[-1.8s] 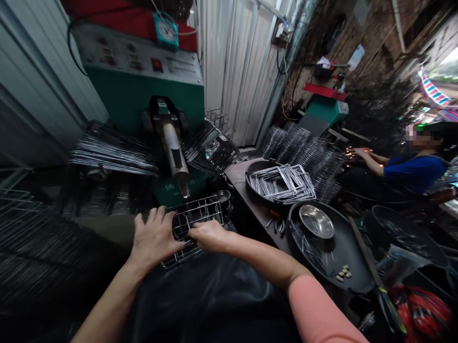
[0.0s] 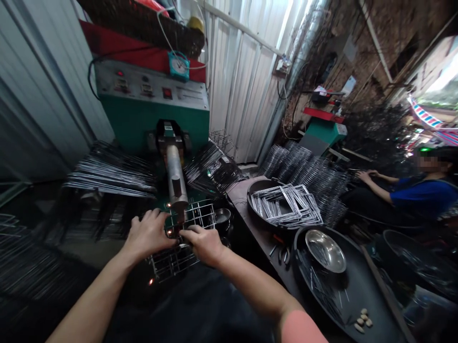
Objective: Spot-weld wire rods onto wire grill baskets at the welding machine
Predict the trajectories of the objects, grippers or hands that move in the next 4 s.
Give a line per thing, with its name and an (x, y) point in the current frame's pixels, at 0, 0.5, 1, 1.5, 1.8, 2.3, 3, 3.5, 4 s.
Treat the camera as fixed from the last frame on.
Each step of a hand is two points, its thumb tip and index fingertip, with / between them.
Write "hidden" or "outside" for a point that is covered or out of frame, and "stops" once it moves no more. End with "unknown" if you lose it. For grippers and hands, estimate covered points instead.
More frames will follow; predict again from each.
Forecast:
wire grill basket: (182, 238) (183, 231) (180, 236) (177, 240) (159, 261) (173, 268) (132, 287) (139, 275) (144, 270)
bunch of short wire rods: (182, 236) (234, 270) (239, 271) (233, 274) (196, 259) (189, 258) (180, 264) (178, 261) (180, 251)
left hand: (173, 235)/(170, 218) (175, 226)/(170, 210) unknown
right hand: (185, 243)/(180, 236) (228, 264)/(229, 265) (236, 263)/(236, 262) (231, 276)/(226, 279) (195, 271)/(191, 262) (181, 270)/(190, 259) (177, 277)/(173, 268) (177, 267)/(171, 265) (178, 256)/(173, 254)

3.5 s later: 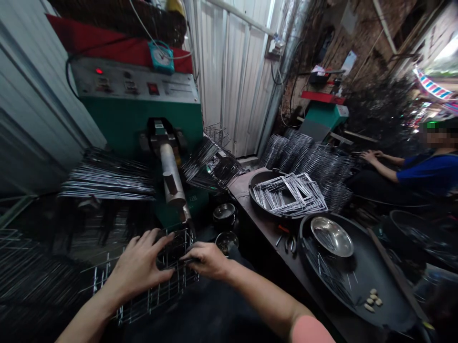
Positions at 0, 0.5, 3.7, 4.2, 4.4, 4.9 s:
wire grill basket: (147, 276) (151, 271) hidden hidden hidden (162, 245)
bunch of short wire rods: (185, 259) (185, 249) hidden hidden hidden hidden
bunch of short wire rods: hidden hidden (325, 268) (322, 271) (327, 258) (259, 274)
left hand: (167, 264)/(173, 236) (170, 253)/(174, 229) unknown
right hand: (184, 265)/(177, 264) (184, 254)/(179, 253) (324, 274)/(324, 268) (321, 277)/(321, 273) (326, 261)/(324, 256) (256, 278)/(254, 266)

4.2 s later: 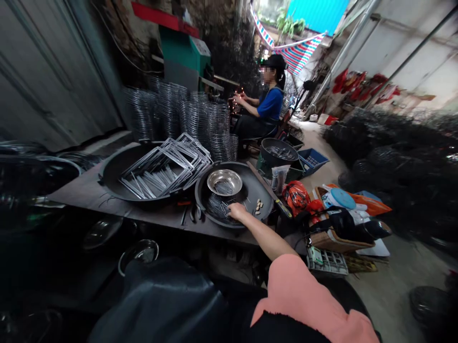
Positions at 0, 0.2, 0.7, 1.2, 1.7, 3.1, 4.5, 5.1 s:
bunch of short wire rods: (228, 212) (225, 201) (163, 268) (163, 275) (125, 305) outside outside outside
right hand: (228, 216)/(227, 213) (224, 204)/(223, 201) (161, 274)/(152, 267) (158, 281)/(156, 281) (121, 316)/(110, 325) outside outside outside

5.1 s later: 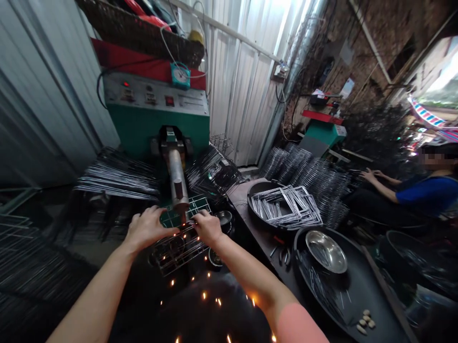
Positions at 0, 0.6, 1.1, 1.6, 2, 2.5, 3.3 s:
wire grill basket: (182, 235) (176, 233) (168, 272) (137, 289) (140, 288) (141, 279) (141, 273)
bunch of short wire rods: (193, 222) (235, 252) (217, 264) (190, 261) (189, 261) (184, 258) (184, 248)
left hand: (177, 228)/(167, 211) (161, 241)/(142, 225) (169, 274)/(161, 242) (174, 273)/(175, 240) (176, 271)/(175, 240) (172, 266)/(174, 237) (173, 253)/(175, 228)
right hand: (194, 225)/(192, 222) (230, 245)/(231, 245) (215, 275)/(212, 266) (185, 266)/(181, 265) (187, 264)/(180, 263) (180, 268)/(177, 264) (183, 254)/(179, 255)

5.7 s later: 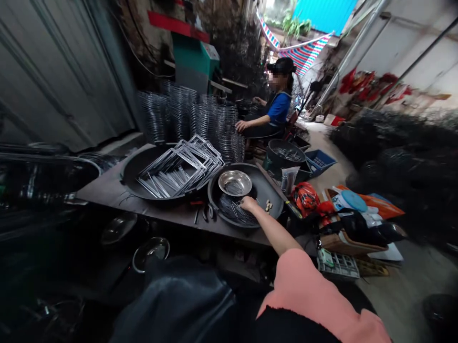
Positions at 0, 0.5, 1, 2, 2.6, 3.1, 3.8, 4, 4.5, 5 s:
bunch of short wire rods: (238, 205) (238, 204) (158, 252) outside outside outside outside outside outside outside
right hand: (240, 206)/(239, 203) (237, 207)/(236, 205) (154, 258)/(155, 256) outside outside outside outside outside outside outside

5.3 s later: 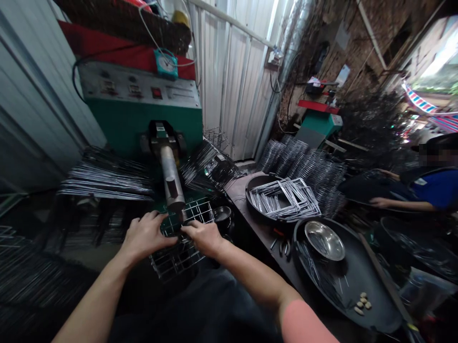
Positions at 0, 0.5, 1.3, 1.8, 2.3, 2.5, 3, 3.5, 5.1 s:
wire grill basket: (182, 238) (182, 231) (179, 229) (184, 230) (185, 236) (186, 247) (186, 248) (182, 250) outside
bunch of short wire rods: (182, 231) (192, 218) (232, 247) (220, 227) hidden hidden hidden hidden hidden
left hand: (173, 235)/(171, 218) (175, 224)/(167, 210) (161, 236)/(139, 222) (173, 230)/(168, 201) (175, 237)/(171, 211) (174, 249)/(171, 213) (174, 249)/(168, 212) unknown
right hand: (188, 235)/(182, 231) (196, 219)/(193, 221) (232, 244)/(231, 242) (215, 225)/(213, 226) (239, 257)/(237, 259) (245, 265)/(244, 267) (244, 265)/(242, 267) (189, 213)/(190, 213) (146, 269)/(163, 270)

